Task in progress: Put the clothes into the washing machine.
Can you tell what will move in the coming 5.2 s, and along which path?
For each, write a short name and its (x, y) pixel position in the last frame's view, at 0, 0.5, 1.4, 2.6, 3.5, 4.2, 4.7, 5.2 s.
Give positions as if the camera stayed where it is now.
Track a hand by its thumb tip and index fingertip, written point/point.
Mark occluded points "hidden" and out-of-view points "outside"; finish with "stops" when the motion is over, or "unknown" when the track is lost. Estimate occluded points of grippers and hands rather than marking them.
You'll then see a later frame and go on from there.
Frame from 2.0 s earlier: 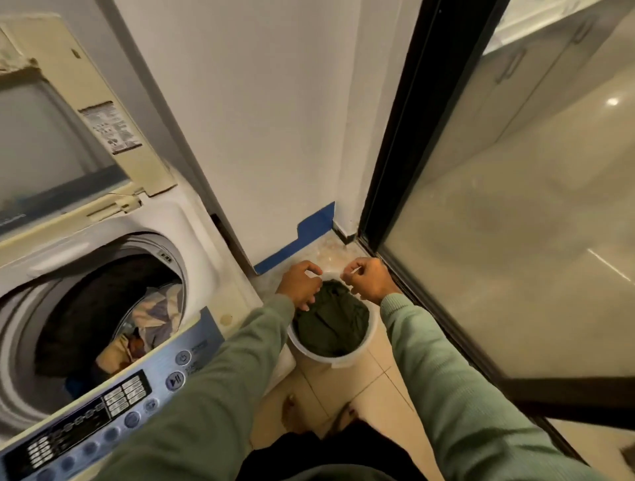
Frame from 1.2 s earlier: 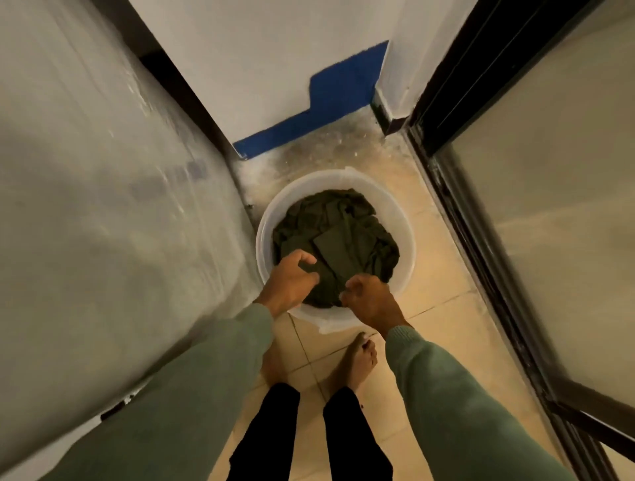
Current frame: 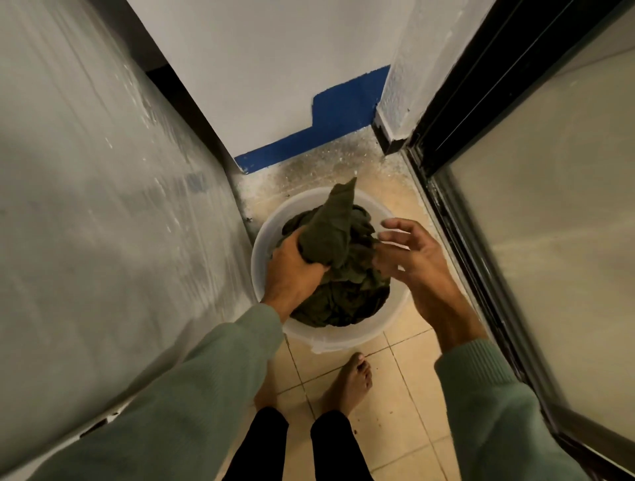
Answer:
large olive green cloth: (339, 253) (343, 224) (333, 156) hidden hidden hidden outside hidden
left hand: (333, 257)/(315, 224) (347, 215)/(334, 195) unknown
right hand: (372, 256)/(378, 225) (338, 261)/(373, 221) unknown

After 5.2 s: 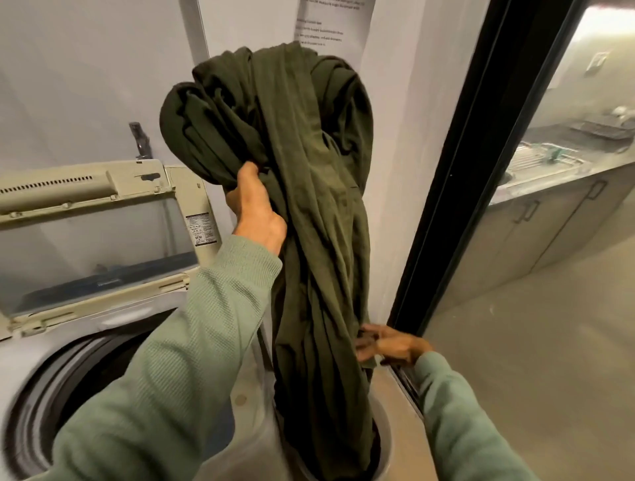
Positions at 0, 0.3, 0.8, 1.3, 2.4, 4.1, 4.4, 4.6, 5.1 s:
large olive green cloth: (313, 213) (315, 213) (314, 227) (334, 260) (321, 267) hidden hidden hidden (302, 257)
left hand: (260, 160)/(259, 165) (270, 172)/(269, 179) (258, 183)/(267, 184) (277, 246)/(256, 236) (274, 228)/(278, 233) unknown
right hand: (356, 367)/(346, 328) (311, 336)/(333, 260) (357, 296)/(362, 300) (384, 211)/(378, 210) (302, 202)/(320, 198) unknown

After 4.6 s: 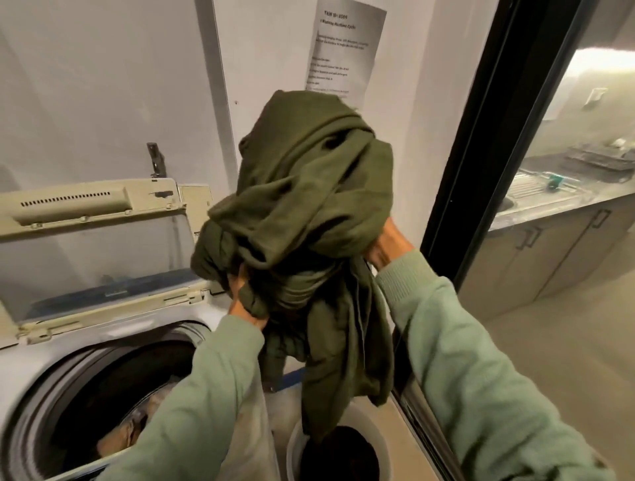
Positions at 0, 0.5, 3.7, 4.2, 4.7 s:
large olive green cloth: hidden (303, 275) (108, 299) (166, 342) (158, 380)

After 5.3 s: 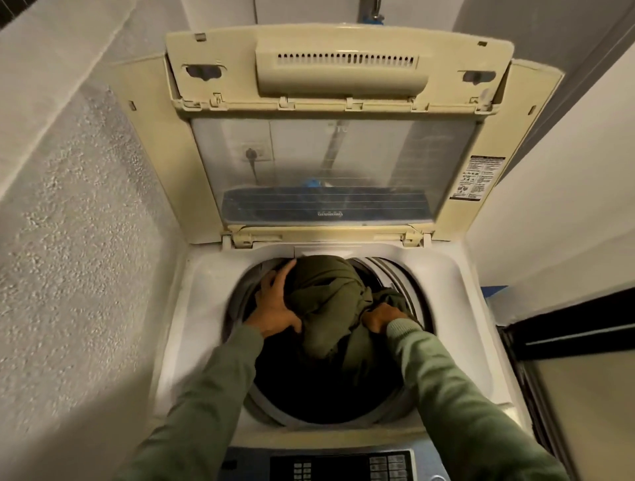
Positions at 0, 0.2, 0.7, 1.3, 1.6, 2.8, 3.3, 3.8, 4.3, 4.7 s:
large olive green cloth: (332, 317) (334, 320) (332, 312) (327, 305) (328, 304) (323, 310) stops
left hand: (299, 326)/(294, 261) (303, 333)/(302, 293) (312, 338)/(314, 275) (321, 327)/(317, 282) (309, 322)/(300, 278) (484, 375)/(494, 364) (607, 443)/(614, 437) (562, 465)/(566, 459) (503, 474)/(505, 466) (465, 461)/(466, 450)
right hand: (361, 313)/(375, 313) (361, 311)/(370, 316) (350, 293)/(358, 298) (330, 320)/(351, 285) (355, 306)/(383, 295) (520, 390)/(513, 372) outside/(625, 441) (592, 472)/(584, 464) outside (483, 461)/(474, 450)

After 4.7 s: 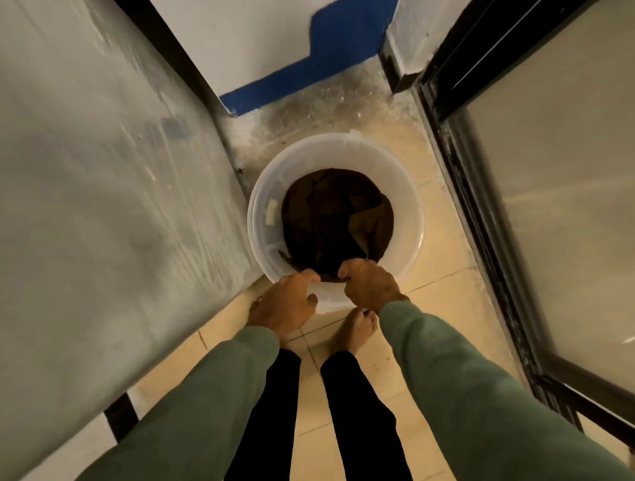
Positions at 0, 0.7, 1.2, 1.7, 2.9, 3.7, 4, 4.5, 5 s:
brown jacket with black lining: (336, 220) (339, 222) (347, 227) (366, 204) hidden hidden hidden hidden hidden
left hand: (315, 296)/(322, 279) (295, 277)/(296, 248) (342, 265)/(339, 238) unknown
right hand: (349, 284)/(341, 272) (346, 274)/(347, 270) (404, 243)/(415, 246) outside unknown

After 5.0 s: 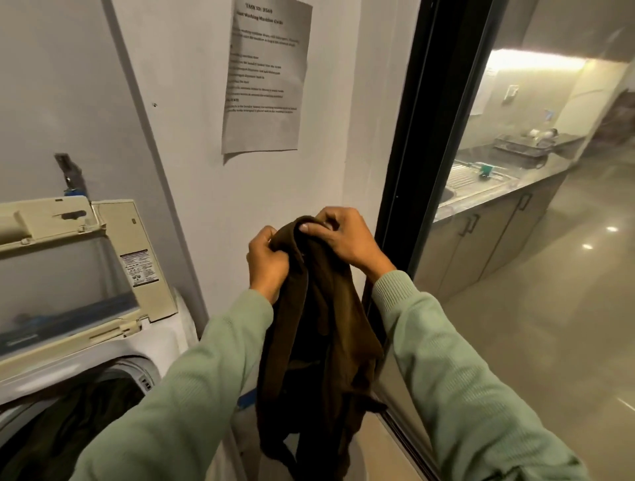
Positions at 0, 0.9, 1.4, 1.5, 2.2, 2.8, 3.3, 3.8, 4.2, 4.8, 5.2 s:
brown jacket with black lining: (317, 337) (320, 333) (337, 307) (334, 301) (324, 300) (335, 309) (337, 262) (329, 252) (311, 234) (331, 257) (345, 265)
left hand: (283, 254)/(285, 250) (338, 273)/(329, 264) (327, 210)/(310, 211) (331, 211)/(316, 213) (311, 299)/(283, 219) (313, 250)/(291, 224) (298, 206)/(290, 197) (306, 212)/(317, 236) (270, 202)/(174, 173) (311, 272)/(266, 226) (329, 248)/(277, 217)
right hand: (301, 225)/(316, 234) (279, 193)/(278, 213) (305, 298)/(370, 229) (315, 285)/(383, 234) (314, 253)/(309, 239) (305, 244)/(302, 210) (342, 331)/(379, 264) (354, 258)/(357, 250) (356, 235)/(354, 224) (339, 227)/(335, 201) (333, 214)/(330, 196)

